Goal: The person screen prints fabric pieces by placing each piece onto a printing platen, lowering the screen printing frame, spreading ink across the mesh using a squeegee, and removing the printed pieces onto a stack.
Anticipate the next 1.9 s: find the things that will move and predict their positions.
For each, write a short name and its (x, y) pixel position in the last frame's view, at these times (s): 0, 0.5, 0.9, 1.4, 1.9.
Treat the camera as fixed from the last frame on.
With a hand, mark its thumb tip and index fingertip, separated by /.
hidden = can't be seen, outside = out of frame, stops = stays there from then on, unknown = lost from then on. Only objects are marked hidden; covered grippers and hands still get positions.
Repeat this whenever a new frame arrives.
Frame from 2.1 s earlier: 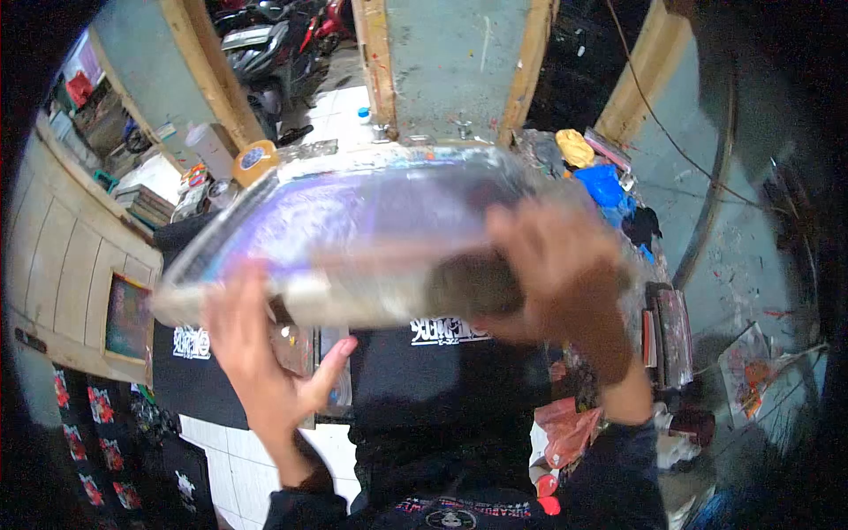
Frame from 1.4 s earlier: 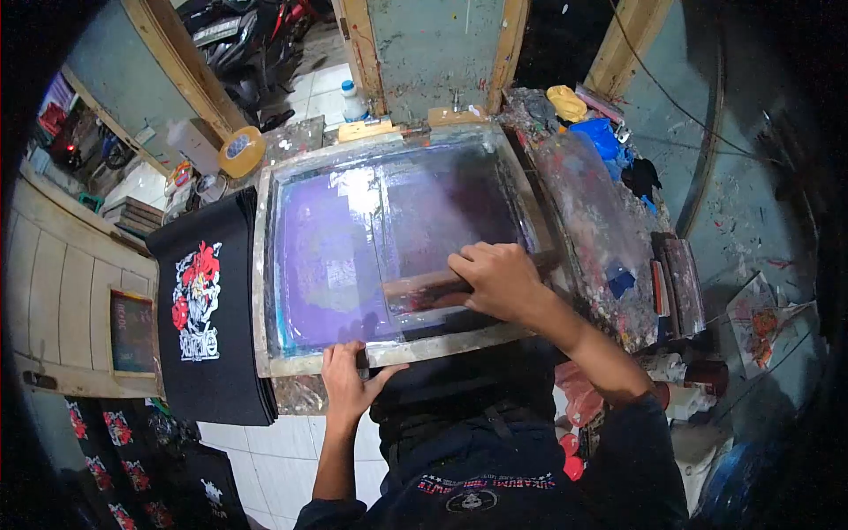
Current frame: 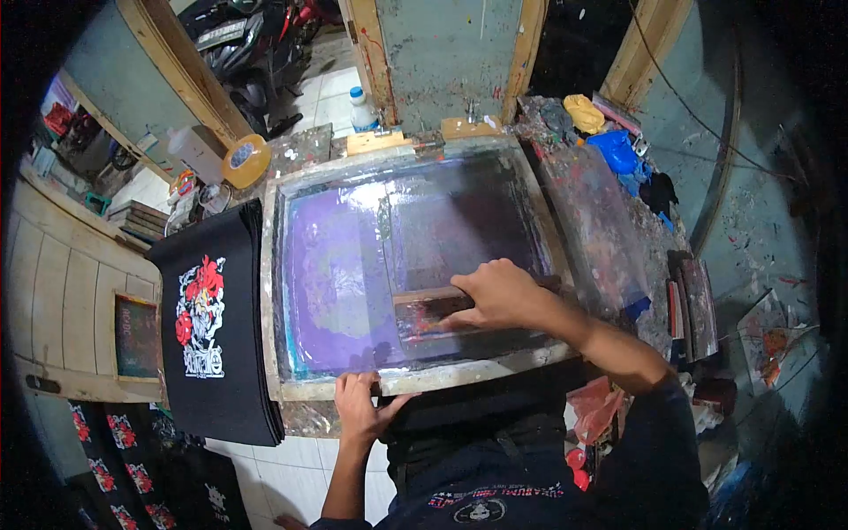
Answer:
wooden screen printing frame with purple mesh: (408, 265) (406, 277) (409, 277) (411, 278) (358, 125)
wooden-handled squeegee: (466, 302) (442, 186) (481, 339) (498, 360) (450, 6)
left hand: (413, 394)/(379, 381) (408, 398)/(378, 378) (413, 394)/(379, 379) (411, 398)/(369, 386) (552, 276)/(516, 244)
right hand: (451, 324)/(472, 295) (425, 198)/(443, 176) (473, 344)/(478, 335) (469, 404)/(483, 359) (471, 123)/outside

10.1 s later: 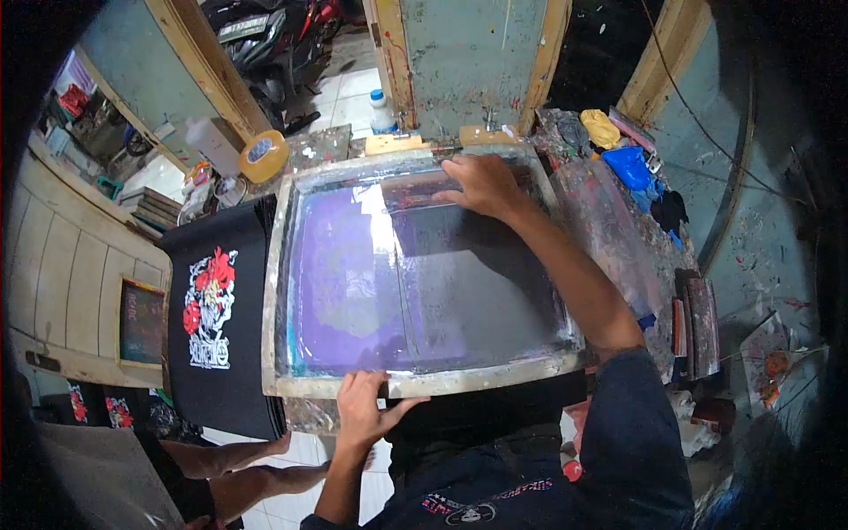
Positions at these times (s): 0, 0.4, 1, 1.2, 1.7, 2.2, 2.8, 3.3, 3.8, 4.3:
wooden screen printing frame with purple mesh: (417, 276) (423, 273) (419, 272) (421, 272) (417, 275) (426, 284) (376, 160) (381, 79) (441, 47) (561, 9)
wooden-handled squeegee: (450, 188) (461, 178) (480, 283) (457, 173) (477, 287) (496, 371) (495, 70) hidden hidden hidden
black fabric piece with skull and roses print: hidden hidden hidden hidden hidden hidden (474, 313) (471, 288) (441, 290) (401, 302)
left hand: (420, 400)/(388, 379) (418, 397)/(390, 378) (423, 395)/(391, 377) (421, 396)/(391, 377) (421, 396)/(391, 376) (424, 398)/(391, 379) (518, 303)/(493, 278) (469, 189)/(448, 185) (380, 187)/(364, 181) (317, 248)/(304, 232)
right hand: (440, 203)/(455, 178) (449, 190)/(464, 166) (476, 291)/(484, 269) (447, 187)/(459, 159) (474, 291)/(482, 276) (487, 394)/(497, 371) (480, 171)/(510, 47) (447, 17)/outside outside outside

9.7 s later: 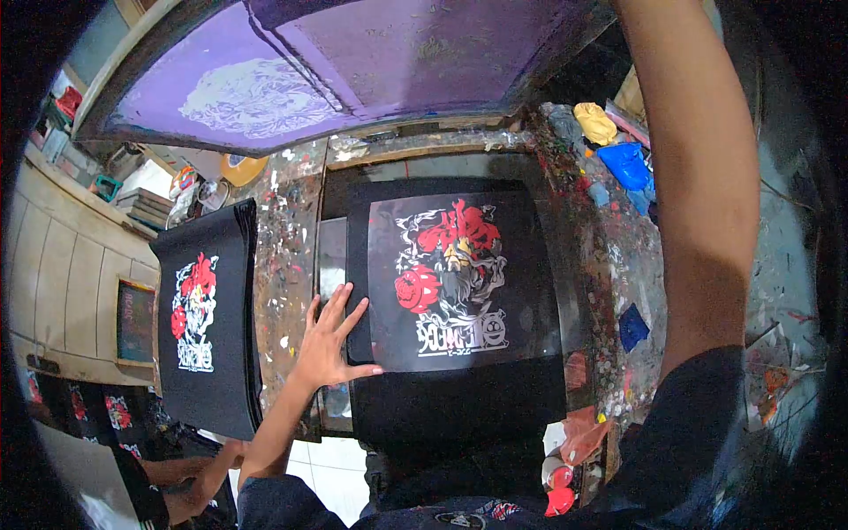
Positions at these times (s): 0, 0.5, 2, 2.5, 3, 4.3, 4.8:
wooden screen printing frame with purple mesh: hidden (331, 56) (391, 288) (389, 287) (377, 284) (392, 284) (394, 284)
wooden-handled squeegee: hidden hidden (450, 267) (445, 180) (513, 224) (455, 334) (433, 181)
transparent plastic alignment sheet: (461, 281) (558, 251) (599, 264) stops

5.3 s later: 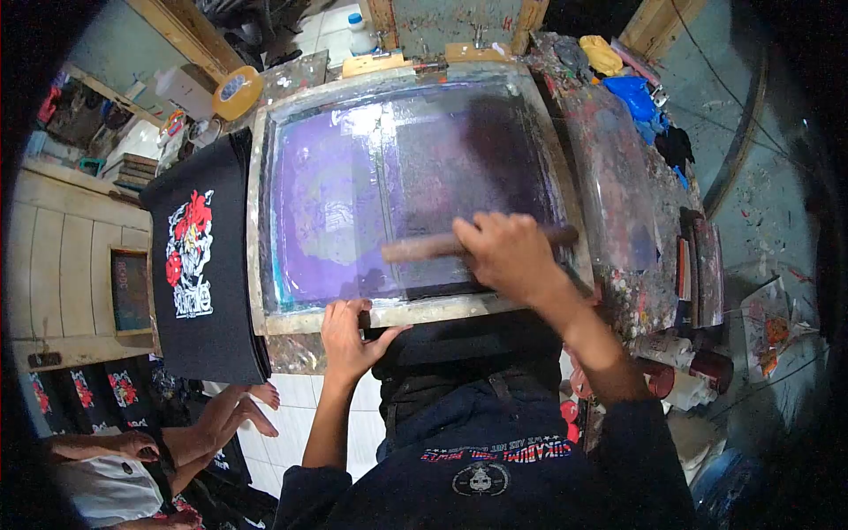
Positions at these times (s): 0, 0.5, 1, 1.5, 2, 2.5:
wooden screen printing frame with purple mesh: (408, 196) (406, 198) (343, 97) outside outside outside
wooden-handled squeegee: (474, 248) (488, 291) (475, 5) outside hidden hidden
black fabric piece with skull and roses print: (199, 262) (199, 262) (199, 262) (199, 262) (459, 209) (264, 270)
left hand: (405, 324)/(370, 304) (402, 330)/(364, 310) (451, 239)/(405, 223) (561, 174)/(551, 146) (429, 79)/(410, 77) (108, 241)/(99, 248)
right hand: (467, 252)/(466, 233) (469, 331)/(481, 291) (477, 112)/outside unknown

